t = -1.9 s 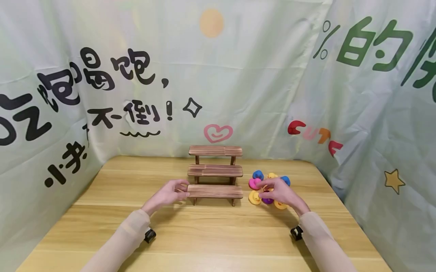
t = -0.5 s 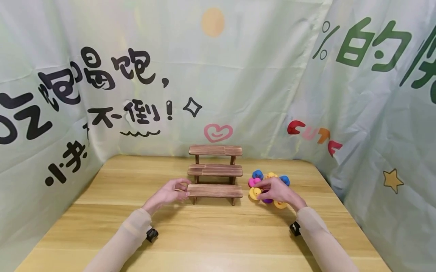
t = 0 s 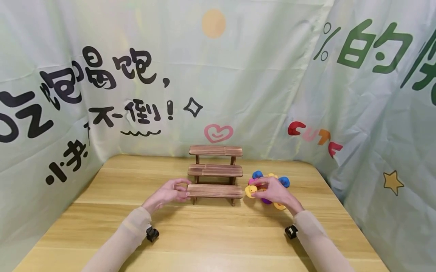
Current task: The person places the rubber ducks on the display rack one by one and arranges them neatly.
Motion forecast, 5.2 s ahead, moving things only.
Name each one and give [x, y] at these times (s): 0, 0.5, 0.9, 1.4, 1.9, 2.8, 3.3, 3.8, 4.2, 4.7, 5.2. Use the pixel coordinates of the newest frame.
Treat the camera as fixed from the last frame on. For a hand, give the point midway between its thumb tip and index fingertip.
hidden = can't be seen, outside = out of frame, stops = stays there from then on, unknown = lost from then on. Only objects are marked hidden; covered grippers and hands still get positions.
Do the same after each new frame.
yellow rubber duck: [251, 191] [241, 189] [238, 189] [229, 189] [222, 186] [212, 169] [207, 159] [204, 149] [203, 145] stops
right hand: [255, 191] [245, 190] [240, 189] [231, 188] [225, 185] [215, 167] [209, 157] [206, 147] [204, 143] stops

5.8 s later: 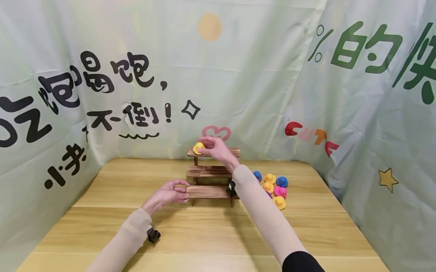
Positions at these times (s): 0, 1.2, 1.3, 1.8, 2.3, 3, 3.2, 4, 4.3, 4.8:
purple rubber duck: [265, 197] [265, 197] [265, 197] [265, 197] [265, 197] [265, 197] [265, 198] [264, 199] [263, 195] [258, 188]
right hand: [202, 145] [230, 159] [233, 160] [248, 171] [259, 183] [268, 194] [269, 196] [268, 199] [266, 194] [262, 186]

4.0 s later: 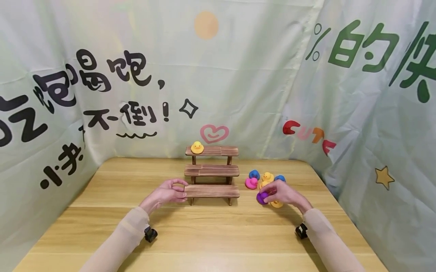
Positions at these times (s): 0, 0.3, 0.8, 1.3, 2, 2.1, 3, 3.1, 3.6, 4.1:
purple rubber duck: [262, 198] [260, 194] [256, 187] [252, 180] [249, 174] [247, 173] [235, 165] [234, 165] [227, 160] [222, 155]
right hand: [266, 198] [264, 193] [260, 185] [256, 178] [251, 174] [250, 173] [239, 164] [238, 163] [230, 158] [225, 153]

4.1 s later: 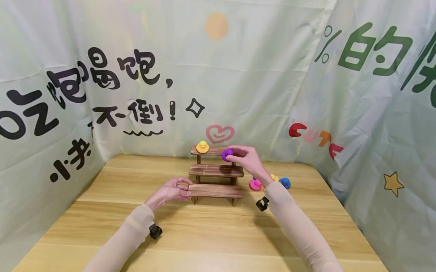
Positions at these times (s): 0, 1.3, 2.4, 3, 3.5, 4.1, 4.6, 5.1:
purple rubber duck: [228, 155] [219, 148] stops
right hand: [230, 153] [221, 146] [219, 145] [218, 145] [218, 144] [218, 145] [224, 142] [237, 147]

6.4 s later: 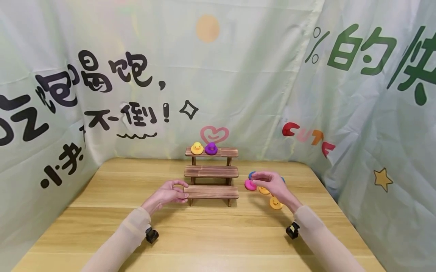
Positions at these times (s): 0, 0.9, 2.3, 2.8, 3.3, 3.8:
yellow rubber duck: [276, 203] [276, 203] [272, 201] [266, 194] [258, 188] [254, 182]
right hand: [256, 179] [277, 194] [275, 200] [269, 192] [261, 186] [256, 181]

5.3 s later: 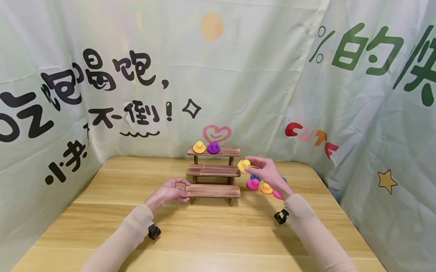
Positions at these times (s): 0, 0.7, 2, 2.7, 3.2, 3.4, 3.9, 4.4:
yellow rubber duck: [244, 165] [238, 155] [228, 149] stops
right hand: [248, 164] [242, 153] [231, 148] [231, 148] [235, 146] [240, 146] [247, 154] [253, 166]

